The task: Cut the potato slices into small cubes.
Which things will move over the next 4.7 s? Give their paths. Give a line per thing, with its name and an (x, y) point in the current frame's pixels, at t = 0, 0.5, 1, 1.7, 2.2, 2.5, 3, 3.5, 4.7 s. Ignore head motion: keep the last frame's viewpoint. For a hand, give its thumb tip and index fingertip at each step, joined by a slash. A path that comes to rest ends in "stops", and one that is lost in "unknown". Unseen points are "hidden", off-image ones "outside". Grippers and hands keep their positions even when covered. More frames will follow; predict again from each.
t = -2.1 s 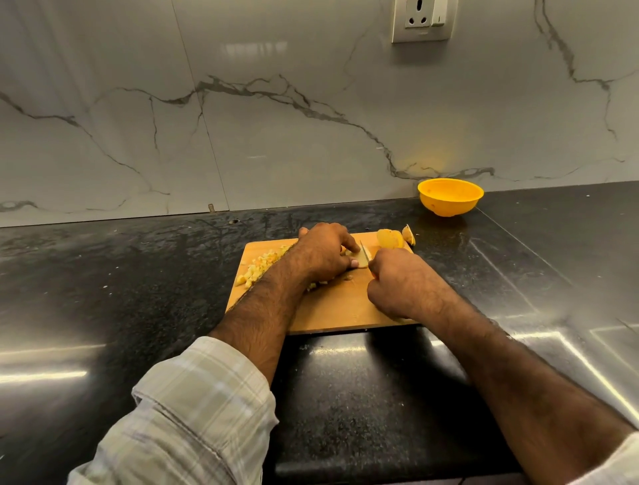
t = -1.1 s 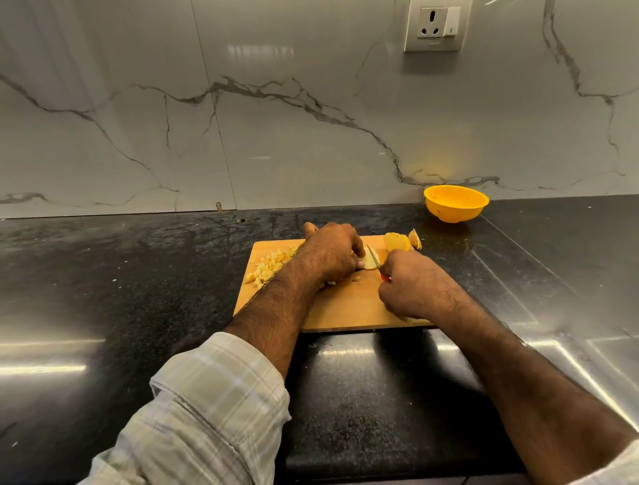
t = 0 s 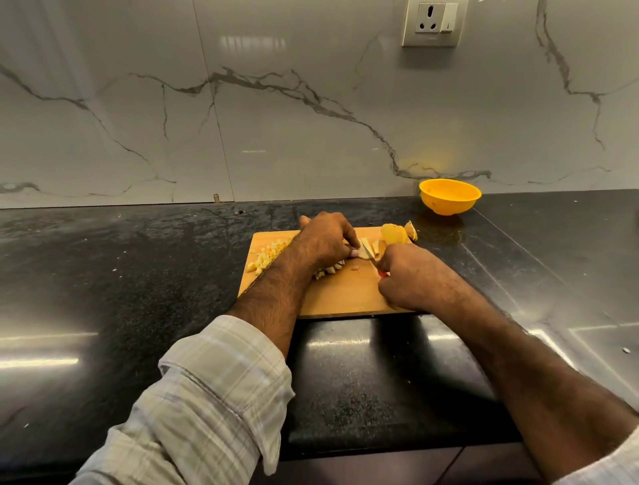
small knife with red handle: (376, 265) (365, 253) (376, 275) (393, 261) (393, 265) (395, 264) (392, 263) (403, 257) (395, 254)
left hand: (357, 251)/(355, 247) (356, 250)/(353, 250) (354, 249)/(352, 248) (371, 240)/(355, 242) (371, 240)/(354, 241) (371, 239)/(354, 238) (367, 235)/(353, 236) (371, 239)/(357, 240) (377, 246)/(359, 231)
right hand: (379, 278)/(377, 261) (369, 264)/(368, 256) (383, 293)/(379, 273) (397, 270)/(394, 257) (400, 271)/(396, 255) (402, 269)/(398, 256) (398, 267)/(394, 255) (411, 261)/(408, 249) (402, 262)/(405, 254)

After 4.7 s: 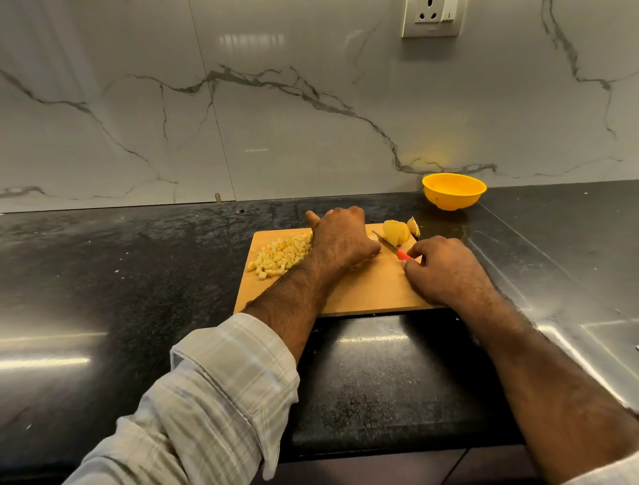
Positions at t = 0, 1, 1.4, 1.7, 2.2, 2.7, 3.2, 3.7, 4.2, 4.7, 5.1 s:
small knife with red handle: (396, 251) (396, 252) (390, 251) (387, 251) (382, 247) (375, 248) (370, 251) (372, 249) (369, 252) (383, 257) (363, 259)
potato slice: hidden (375, 244) (373, 244) (371, 247) (370, 244) (368, 245) (367, 245) (361, 246) (362, 245) (360, 245) (344, 245)
left hand: (379, 243)/(361, 228) (375, 247)/(372, 242) (370, 249)/(373, 242) (368, 248)/(372, 241) (361, 250)/(367, 243) (357, 251)/(364, 245) (355, 252)/(358, 247) (353, 247)/(351, 245) (351, 246)/(350, 248) (345, 231)/(338, 232) (331, 208)/(332, 214)
right hand: (404, 259)/(407, 251) (398, 263)/(401, 253) (396, 262)/(388, 243) (390, 261)/(386, 244) (386, 258)/(381, 244) (381, 266)/(384, 261) (377, 273)/(375, 267) (378, 256)/(371, 241) (374, 259)/(369, 244) (383, 262)/(385, 249) (366, 260)/(364, 244)

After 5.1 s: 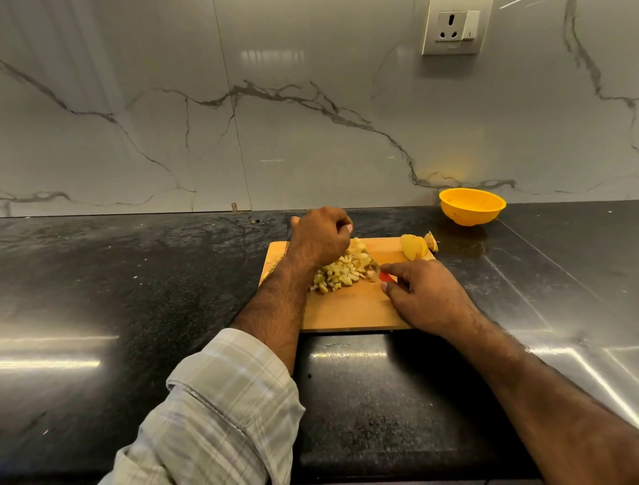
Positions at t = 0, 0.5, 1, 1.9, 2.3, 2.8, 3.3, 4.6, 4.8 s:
small knife with red handle: (380, 273) (384, 264) (384, 256) (390, 254) (445, 226) (427, 241) (430, 242) (409, 265) (409, 269)
potato slice: (410, 246) (410, 246) (410, 246) (410, 246) (410, 246) (411, 245) (401, 253) (386, 257) (384, 258)
left hand: (348, 221)/(349, 226) (343, 203)/(328, 235) (341, 206)/(340, 239) (351, 209)/(334, 239) (416, 256)/(403, 226) (419, 258)/(402, 232) (401, 259)/(396, 253) (394, 259)/(385, 254) (391, 259)/(383, 255)
right hand: (384, 275)/(381, 258) (389, 266)/(391, 257) (395, 261)/(396, 246) (402, 259)/(401, 251) (458, 244)/(460, 238) (437, 250)/(441, 239) (438, 249)/(441, 242) (415, 289)/(410, 275) (414, 281)/(412, 275)

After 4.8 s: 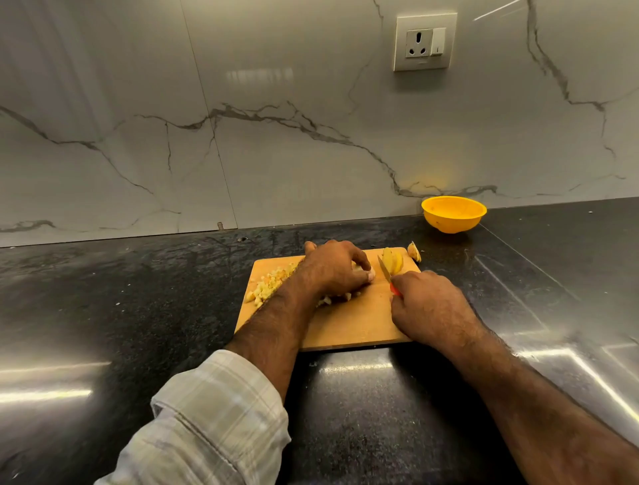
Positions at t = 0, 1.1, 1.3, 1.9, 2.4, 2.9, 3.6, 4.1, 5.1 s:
small knife with red handle: (390, 282) (374, 281) (372, 280) (366, 284) (364, 284) (366, 283) (379, 269) (377, 276) (367, 275)
left hand: (373, 272)/(366, 268) (362, 275)/(360, 271) (360, 278)/(359, 274) (358, 280)/(358, 278) (351, 271)/(350, 272) (350, 271)/(350, 272) (377, 274)/(350, 265) (366, 272)/(355, 257) (353, 274)/(356, 267)
right hand: (395, 294)/(394, 288) (378, 295)/(377, 289) (376, 297)/(378, 287) (370, 300)/(369, 288) (368, 293)/(367, 290) (371, 288)/(370, 283) (383, 289)/(382, 277) (383, 306)/(382, 299) (373, 294)/(372, 288)

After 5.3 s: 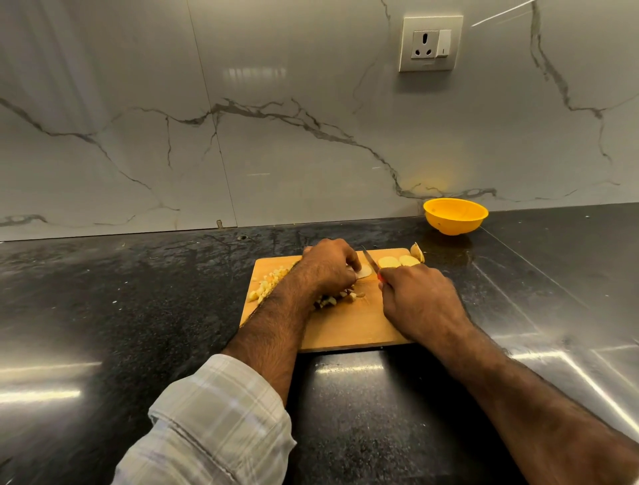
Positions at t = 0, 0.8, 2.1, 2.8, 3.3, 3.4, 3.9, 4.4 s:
small knife with red handle: (377, 271) (378, 295) (366, 277) (373, 286) (359, 284) (366, 295) (385, 280) (366, 284)
potato slice: (363, 270) (360, 271) (358, 271) (358, 271) (358, 271) (358, 271) (358, 270) (344, 262)
left hand: (355, 272)/(359, 268) (352, 273)/(352, 269) (349, 272)/(347, 273) (347, 272)/(341, 273) (348, 272)/(341, 272) (349, 272)/(341, 271) (345, 271)/(342, 271) (338, 236)/(337, 247)
right hand: (380, 284)/(381, 282) (385, 319)/(378, 295) (368, 292)/(369, 279) (381, 293)/(375, 284) (363, 300)/(360, 285) (369, 308)/(365, 291) (391, 288)/(392, 281) (379, 287)/(374, 274)

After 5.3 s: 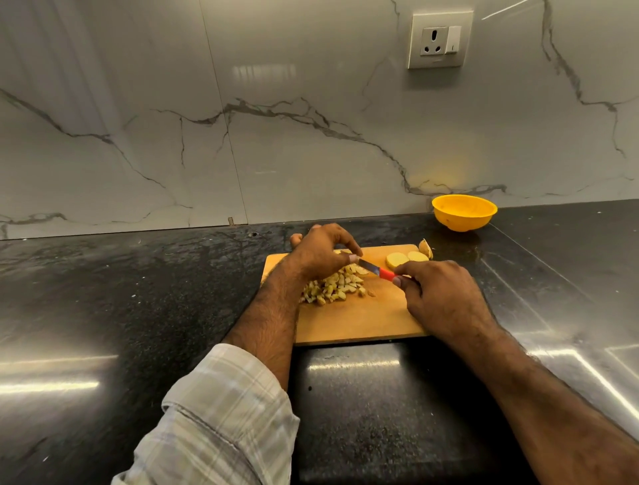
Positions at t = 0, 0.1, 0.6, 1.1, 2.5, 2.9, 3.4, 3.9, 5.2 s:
small knife with red handle: (379, 271) (382, 271) (386, 275) (380, 265) (419, 263) (415, 263) (414, 264) (413, 272) (394, 278)
left hand: (358, 255)/(358, 256) (354, 257)/(353, 256) (341, 248)/(344, 249) (332, 233)/(332, 237) (406, 269)/(401, 245) (402, 270)/(402, 241) (398, 260)/(391, 234) (396, 237)/(396, 239) (380, 257)/(373, 259)
right hand: (394, 273)/(392, 262) (399, 270)/(397, 260) (405, 273)/(403, 271) (391, 264)/(393, 262) (429, 272)/(437, 271) (421, 275)/(431, 275) (419, 277)/(428, 278) (418, 285)/(424, 283) (396, 290)/(404, 289)

